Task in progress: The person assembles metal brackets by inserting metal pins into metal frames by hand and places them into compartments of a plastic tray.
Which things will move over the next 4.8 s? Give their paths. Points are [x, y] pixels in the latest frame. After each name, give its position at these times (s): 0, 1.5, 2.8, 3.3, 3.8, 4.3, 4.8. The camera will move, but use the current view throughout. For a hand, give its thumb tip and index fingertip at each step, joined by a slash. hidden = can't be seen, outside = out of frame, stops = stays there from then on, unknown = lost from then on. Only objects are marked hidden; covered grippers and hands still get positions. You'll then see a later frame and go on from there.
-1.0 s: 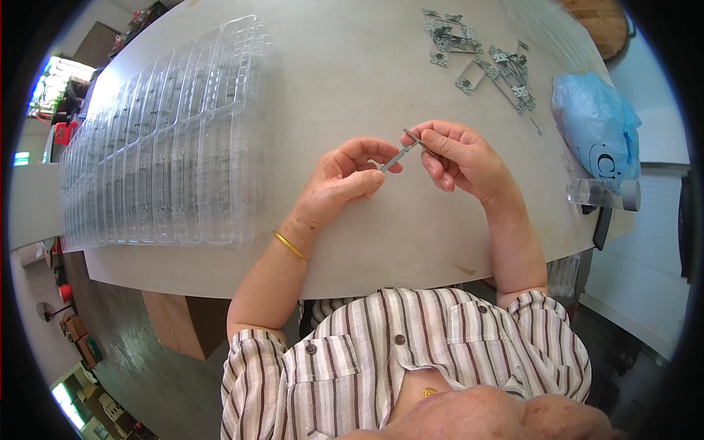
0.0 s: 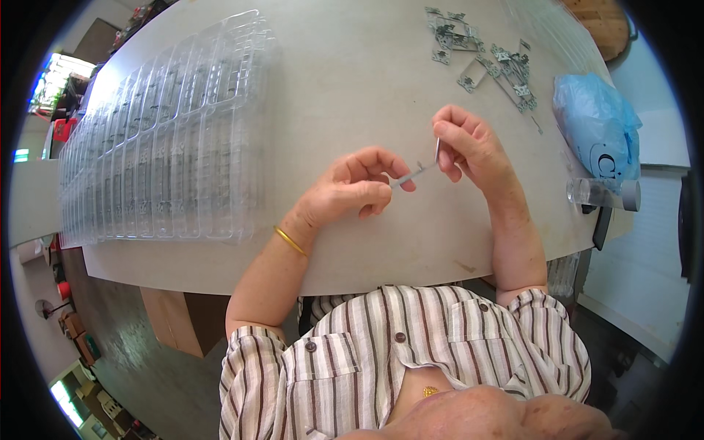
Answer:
gray metal bracket frame: [403, 179] [371, 138] [381, 157] [381, 155] [382, 154] [387, 152] [396, 161]
thin dark metal rod: [437, 150] [425, 119] [419, 132] [419, 126] [419, 130] [412, 132] [413, 140]
left hand: [388, 189]/[402, 173] [381, 164]/[376, 114] [368, 143]/[379, 157] [372, 144]/[379, 156] [375, 148]/[383, 156] [385, 157]/[388, 162] [393, 174]/[388, 176]
right hand: [436, 124]/[435, 138] [435, 122]/[432, 131] [426, 137]/[428, 137] [430, 132]/[434, 134] [428, 134]/[434, 138] [422, 137]/[421, 133] [417, 140]/[412, 145]

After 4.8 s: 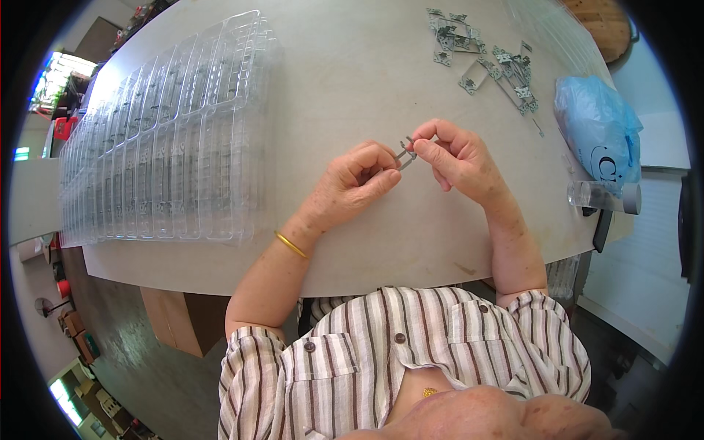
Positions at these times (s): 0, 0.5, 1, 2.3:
gray metal bracket frame: [397, 163] [378, 152] [379, 152] [406, 177]
thin dark metal rod: [415, 142] [423, 122] [412, 130] [423, 147]
left hand: [395, 175]/[389, 178] [374, 150]/[377, 160] [371, 148]/[375, 157] [399, 190]/[392, 194]
right hand: [419, 142]/[413, 147] [430, 123]/[424, 128] [418, 135]/[414, 137] [421, 134]/[423, 149]

